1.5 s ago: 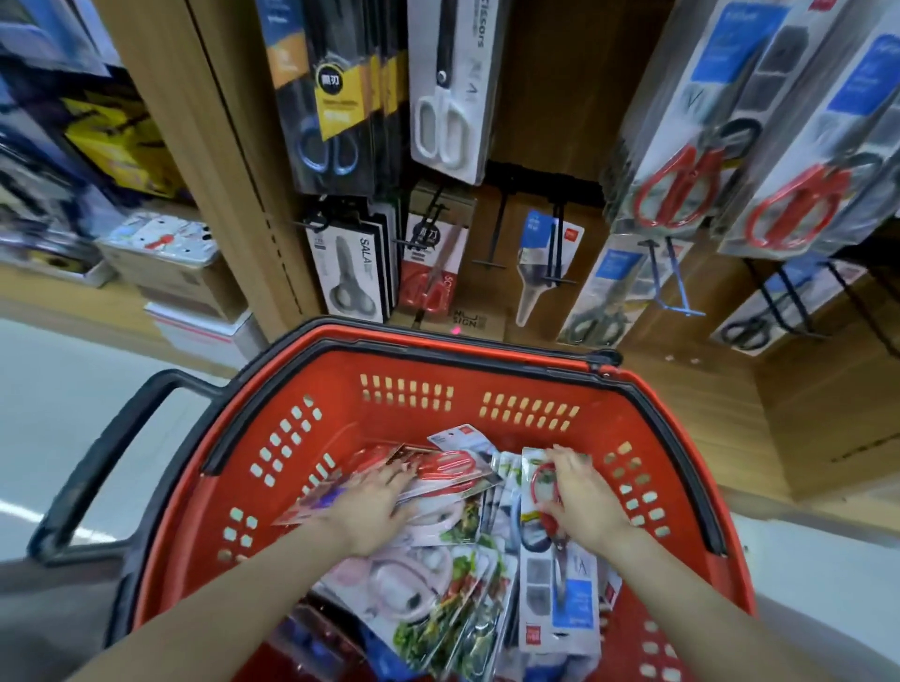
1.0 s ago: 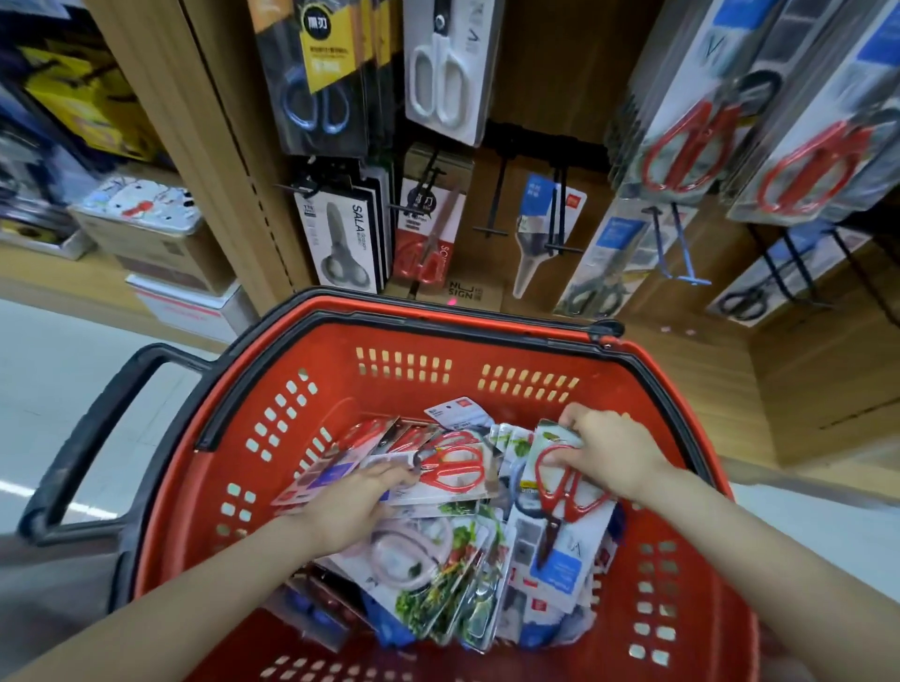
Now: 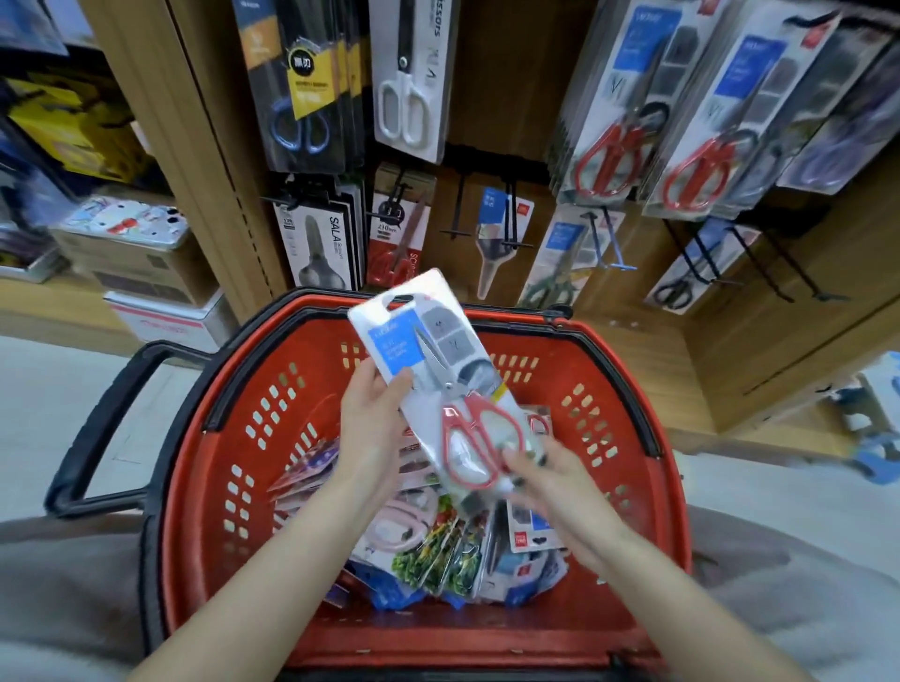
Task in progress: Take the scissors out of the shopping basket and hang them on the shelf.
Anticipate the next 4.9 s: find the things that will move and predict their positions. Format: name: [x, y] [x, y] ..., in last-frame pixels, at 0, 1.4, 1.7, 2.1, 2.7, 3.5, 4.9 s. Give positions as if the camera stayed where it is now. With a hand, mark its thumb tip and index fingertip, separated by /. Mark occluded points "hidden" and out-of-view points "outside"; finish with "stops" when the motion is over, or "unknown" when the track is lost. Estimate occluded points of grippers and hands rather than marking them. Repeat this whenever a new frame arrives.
red-handled scissors pack: [443, 387] [305, 414] [352, 437] [374, 378] [499, 354] [627, 203] [673, 231]
red-handled scissors pack: hidden [405, 430] [430, 383] [424, 399] [560, 351] [770, 123] [750, 108]
left hand: [408, 367]/[415, 353] [300, 395]/[305, 374] [337, 413]/[348, 398] [406, 397]/[414, 374] [471, 327]/[492, 315] [580, 183]/[603, 179] [628, 223]/[624, 218]
right hand: [499, 448]/[494, 440] [441, 421]/[435, 402] [463, 399]/[454, 375] [416, 520]/[403, 440] [593, 344]/[582, 356] [810, 92]/[791, 113] [691, 183]/[666, 178]

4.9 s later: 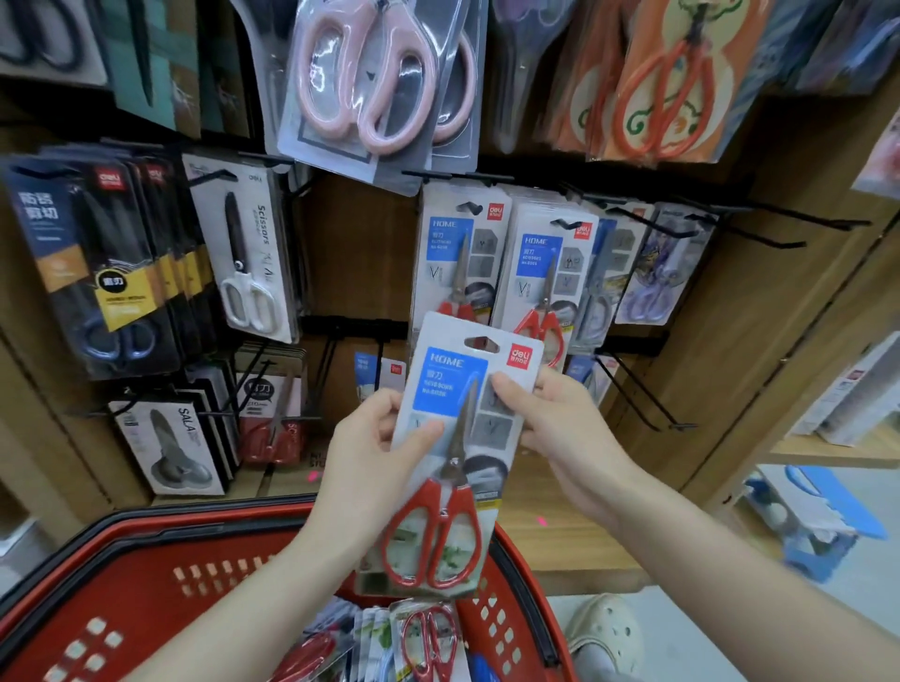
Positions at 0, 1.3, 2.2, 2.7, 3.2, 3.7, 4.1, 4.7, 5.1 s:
red-handled scissors pack: [450, 457] [480, 283] [456, 291] stops
pink kitchen scissors pack: hidden hidden outside outside outside outside [368, 662] outside outside
left hand: [441, 419]/[437, 415] [414, 245]/[423, 236] outside/[286, 667] outside outside outside [306, 661]/[330, 656] [211, 681]/[229, 627] outside/[298, 653]
right hand: [495, 371]/[475, 366] [502, 221]/[519, 227] [394, 625]/[391, 605] outside outside [469, 665]/outside outside outside/[420, 623] [374, 646]/[360, 618]

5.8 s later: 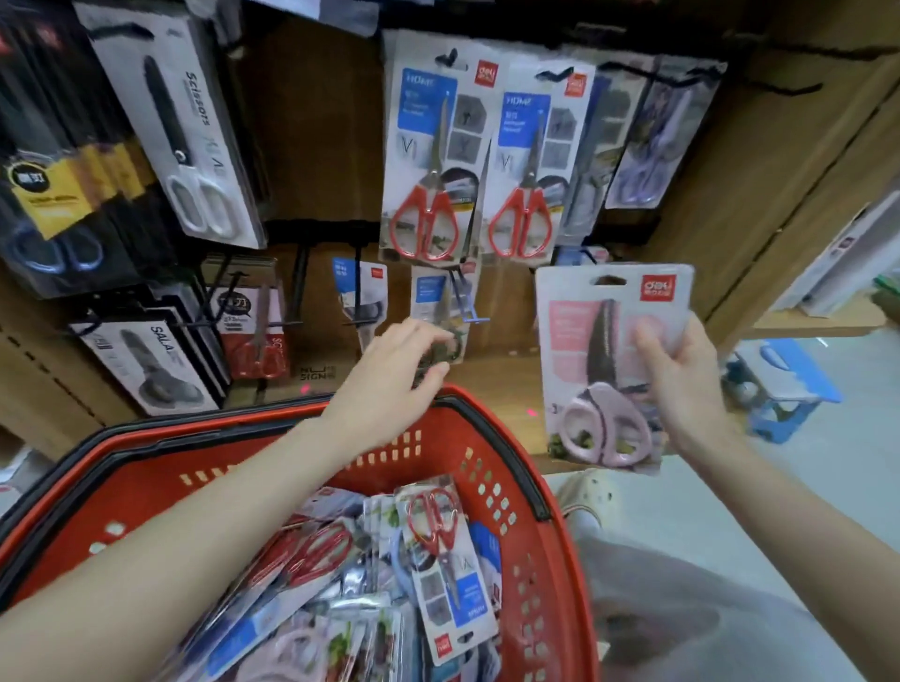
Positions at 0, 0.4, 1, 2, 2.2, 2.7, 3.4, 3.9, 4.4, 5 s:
pink kitchen scissors pack: [607, 366] [516, 393] [467, 356] [457, 325] stops
pink kitchen scissors pack: [288, 654] hidden hidden [312, 673] [301, 681] [338, 646] [240, 514] [177, 532] [159, 519] [212, 493]
light blue kitchen scissors pack: hidden hidden hidden hidden hidden hidden outside outside outside [339, 495]
left hand: [447, 361]/[453, 334] [459, 332]/[478, 294] [450, 343]/[476, 310] [321, 671]/[329, 603] outside/[321, 625] [270, 663]/[282, 653] [200, 574]/[178, 537] [126, 603]/[99, 557] [97, 615]/[64, 568] [167, 555]/[143, 507]
right hand: [637, 322]/[640, 313] [525, 350]/[524, 352] [479, 331]/[475, 330] [330, 630]/[347, 625] [327, 656]/[362, 645] [386, 564]/[367, 573] [326, 576]/[318, 579] outside/[328, 634] [303, 624]/[304, 591] [443, 473]/[431, 453]

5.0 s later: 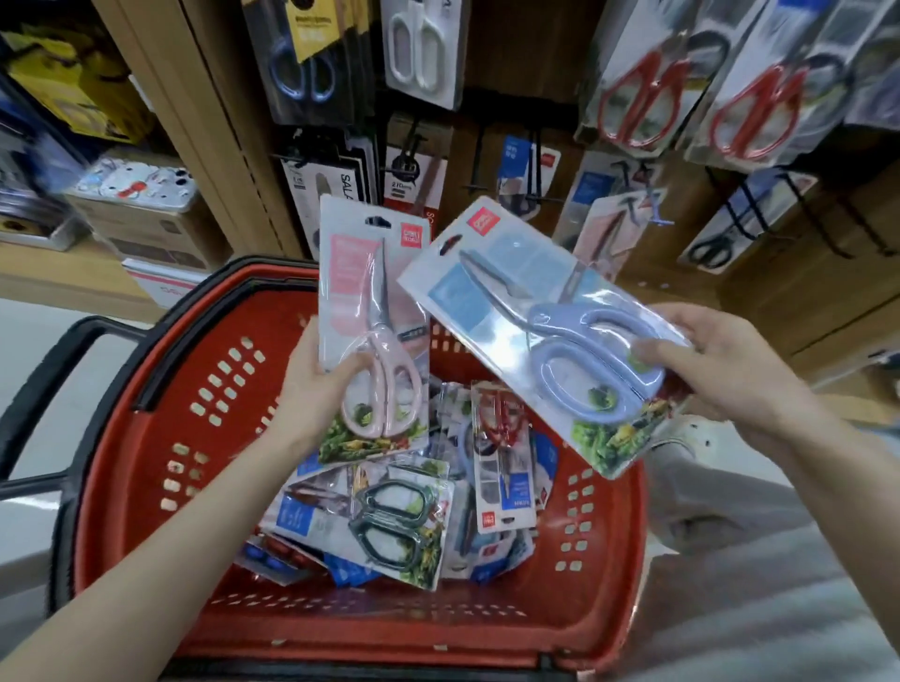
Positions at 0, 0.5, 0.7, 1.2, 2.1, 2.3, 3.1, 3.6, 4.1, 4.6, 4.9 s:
pink kitchen scissors pack: [374, 330] [520, 216] [598, 203] [551, 250] [518, 258] [517, 258] [526, 268] [611, 276] [762, 308] [628, 305] [617, 288]
light blue kitchen scissors pack: [548, 330] [550, 372] [622, 363] [775, 281] [617, 286] [620, 287] [614, 250] [638, 223] [677, 178] stops
left hand: [372, 353]/[360, 311] [524, 340]/[507, 301] [597, 325]/[585, 286] [527, 223]/[531, 233] [486, 230]/[497, 233] [486, 231]/[495, 232] [500, 240]/[511, 241] [579, 241]/[587, 247] [664, 210]/[674, 194] [634, 229]/[665, 210] [610, 208]/[618, 201]
right hand: [627, 345]/[619, 324] [576, 407]/[581, 393] [659, 298]/[649, 315] [850, 238]/[833, 238] [646, 251]/[645, 253] [652, 253]/[651, 252] [637, 220]/[639, 232] [700, 208]/[658, 218] [822, 254]/[818, 245] [658, 260]/[653, 255] [647, 238]/[644, 240]

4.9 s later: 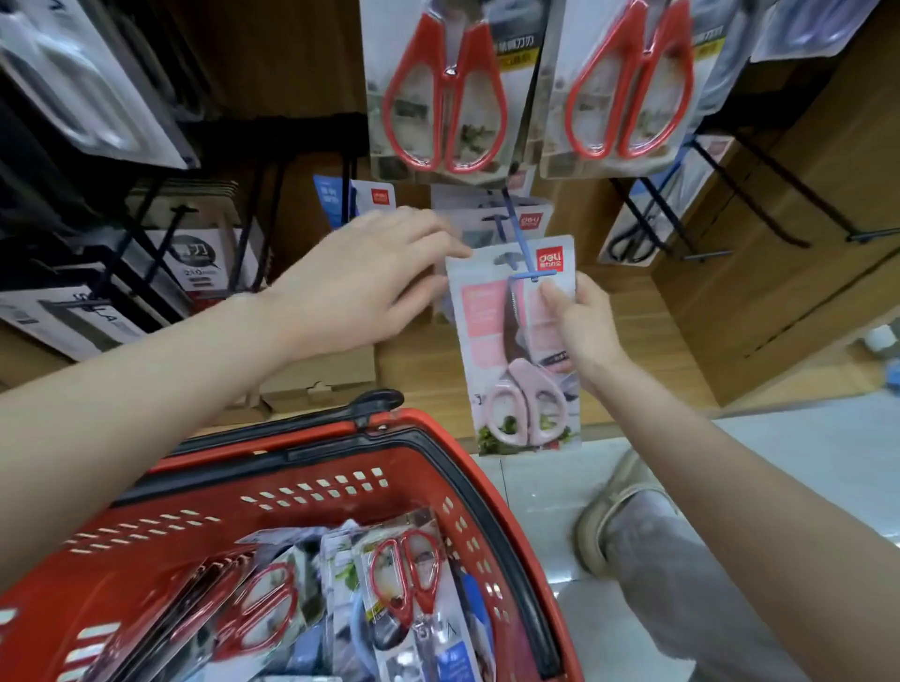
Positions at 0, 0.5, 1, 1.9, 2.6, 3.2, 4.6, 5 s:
pink kitchen scissors pack: [517, 349] [497, 289] [485, 278] stops
red-handled scissors pack: [418, 607] [418, 607] [418, 607] [431, 614] [399, 607] [387, 526] [415, 478] [363, 489]
dark green scissors pack: outside outside outside outside outside outside [193, 616] outside
left hand: [450, 277]/[468, 253] [345, 329]/[375, 271] [332, 370]/[353, 315] outside outside outside outside outside/[136, 622]
right hand: [536, 277]/[533, 280] [529, 247]/[525, 247] [522, 305]/[533, 298] [371, 597]/[366, 521] [324, 593]/[346, 532] [417, 567]/[447, 520] [405, 623]/[395, 602] [396, 628]/[394, 609]

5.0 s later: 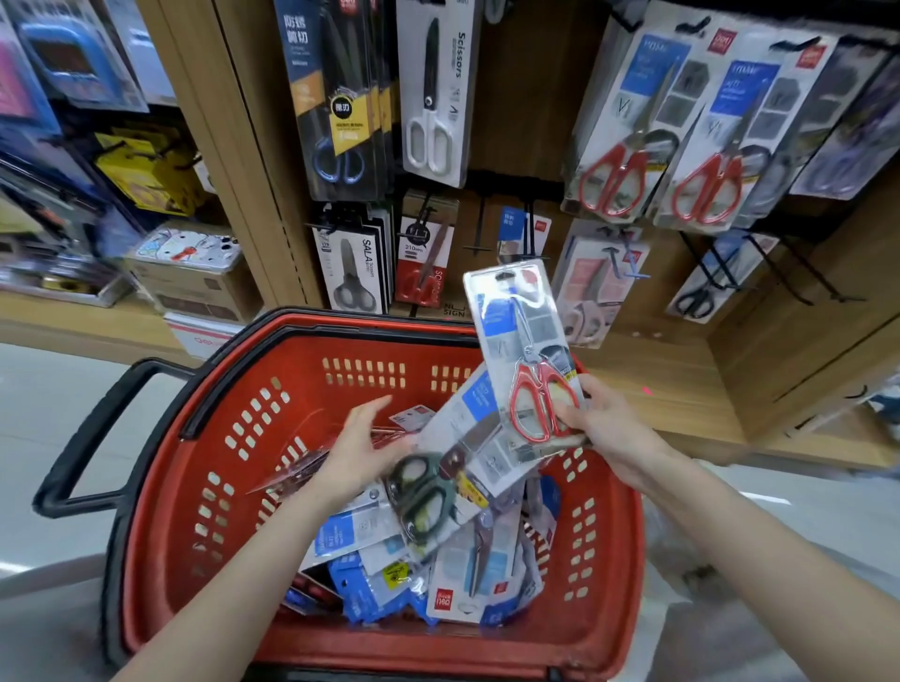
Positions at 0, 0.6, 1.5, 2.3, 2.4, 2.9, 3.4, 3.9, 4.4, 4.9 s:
red-handled scissors pack: [525, 359] [592, 333] [532, 389] [628, 353] [646, 312] [764, 174] [758, 144] [745, 131] stops
dark green scissors pack: [457, 461] [464, 464] [482, 431] [541, 383] [535, 355] [542, 227] [581, 210] [563, 231] [565, 277] [561, 382]
left hand: [417, 437]/[391, 396] [461, 440]/[462, 431] [456, 378]/[457, 356] [562, 369]/[546, 322] [545, 344]/[532, 302] [540, 226]/[525, 190] [571, 213]/[563, 174] [555, 230]/[546, 195] [557, 266]/[538, 223] [517, 346]/[490, 270]
right hand: [547, 405]/[546, 398] [593, 386]/[589, 379] [553, 413]/[541, 436] [638, 287]/[632, 282] [665, 241]/[652, 237] [809, 108]/[791, 113] [794, 88]/[780, 100] [781, 96]/[823, 110] [618, 200]/[587, 223] [591, 307]/[594, 333]

